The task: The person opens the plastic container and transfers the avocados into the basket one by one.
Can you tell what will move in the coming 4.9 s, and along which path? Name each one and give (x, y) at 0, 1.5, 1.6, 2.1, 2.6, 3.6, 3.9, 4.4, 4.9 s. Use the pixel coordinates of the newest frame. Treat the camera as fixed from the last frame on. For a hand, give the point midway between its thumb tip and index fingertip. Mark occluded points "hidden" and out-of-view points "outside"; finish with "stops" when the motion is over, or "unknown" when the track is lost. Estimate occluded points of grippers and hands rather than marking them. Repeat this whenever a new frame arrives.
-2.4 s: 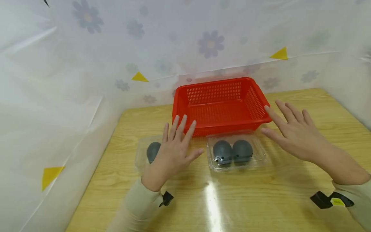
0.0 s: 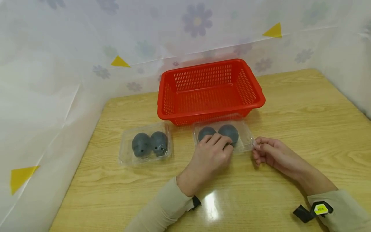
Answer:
dark green avocado: (228, 135) (228, 135) (228, 135) (228, 135) (228, 135) (228, 135) (228, 135) (223, 140) (220, 142)
left hand: (231, 147) (253, 141) (255, 141) (256, 134) (244, 128) (221, 143) stops
right hand: (257, 150) (258, 150) (258, 150) (256, 151) (259, 151) (261, 155) (255, 144) (229, 142) (224, 142)

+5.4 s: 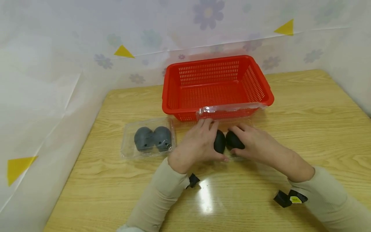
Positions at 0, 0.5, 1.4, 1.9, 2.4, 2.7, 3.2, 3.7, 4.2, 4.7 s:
clear plastic clamshell container: (231, 133) (231, 133) (230, 133) (230, 134) (223, 136) (223, 135) (222, 135) (222, 134) (225, 134) hidden
dark green avocado: (235, 140) (244, 135) (247, 134) (261, 135) (277, 110) (277, 95) (264, 85) (255, 82) (245, 83) hidden
left hand: (225, 142) (225, 142) (225, 141) (224, 143) (218, 147) stops
right hand: (232, 141) (237, 134) (244, 129) (252, 124) (264, 105) (267, 93) (261, 84) (252, 82) (244, 84) unknown

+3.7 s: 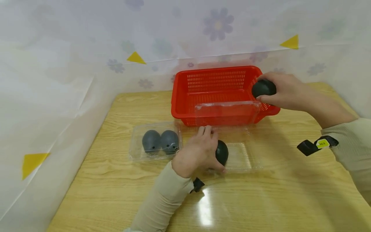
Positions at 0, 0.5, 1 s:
dark green avocado: (264, 90) (254, 91) hidden
right hand: (258, 90) (250, 92) unknown

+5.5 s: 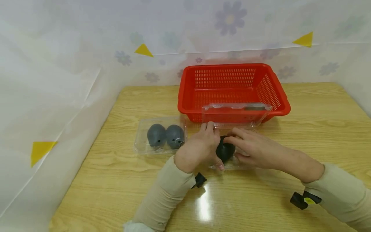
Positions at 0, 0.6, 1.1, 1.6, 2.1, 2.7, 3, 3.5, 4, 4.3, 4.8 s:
dark green avocado: (225, 149) (229, 150) (230, 150) (231, 150) (231, 150) (238, 144) (243, 142) (246, 139) (248, 136) (251, 133) (254, 129)
right hand: (231, 149) (231, 149) (233, 151) (231, 151) (232, 151) (239, 145) (243, 143) (247, 140) (249, 138) (251, 135) (254, 131)

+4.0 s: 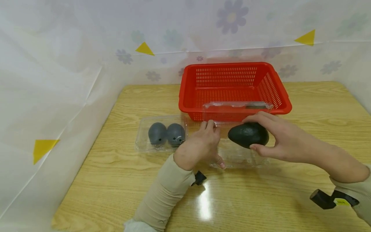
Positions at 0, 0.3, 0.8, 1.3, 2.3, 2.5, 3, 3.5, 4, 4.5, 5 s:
dark green avocado: (248, 135) (251, 132) (254, 128) (257, 125) (278, 97) (281, 88) (283, 75) (276, 80) (270, 88) (267, 92) (265, 94)
right hand: (249, 137) (251, 134) (254, 130) (256, 127) (280, 96) (283, 88) (285, 72) (279, 76) (272, 85) (268, 91) (265, 93)

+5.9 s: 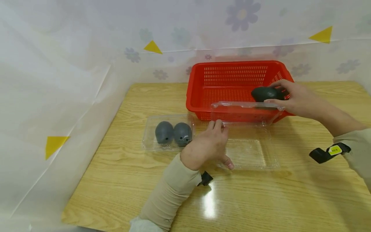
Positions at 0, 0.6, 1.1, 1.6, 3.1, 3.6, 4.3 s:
clear plastic clamshell container: (246, 137) (246, 137) (246, 137) (246, 137) (246, 137) (254, 138) (258, 140)
dark green avocado: (268, 96) (259, 100) (243, 101) stops
left hand: (231, 149) (232, 150) (232, 150) (232, 149) (231, 149) (238, 153) (243, 155)
right hand: (269, 96) (259, 100) (259, 108) (260, 106) (279, 123) (261, 145) (260, 157)

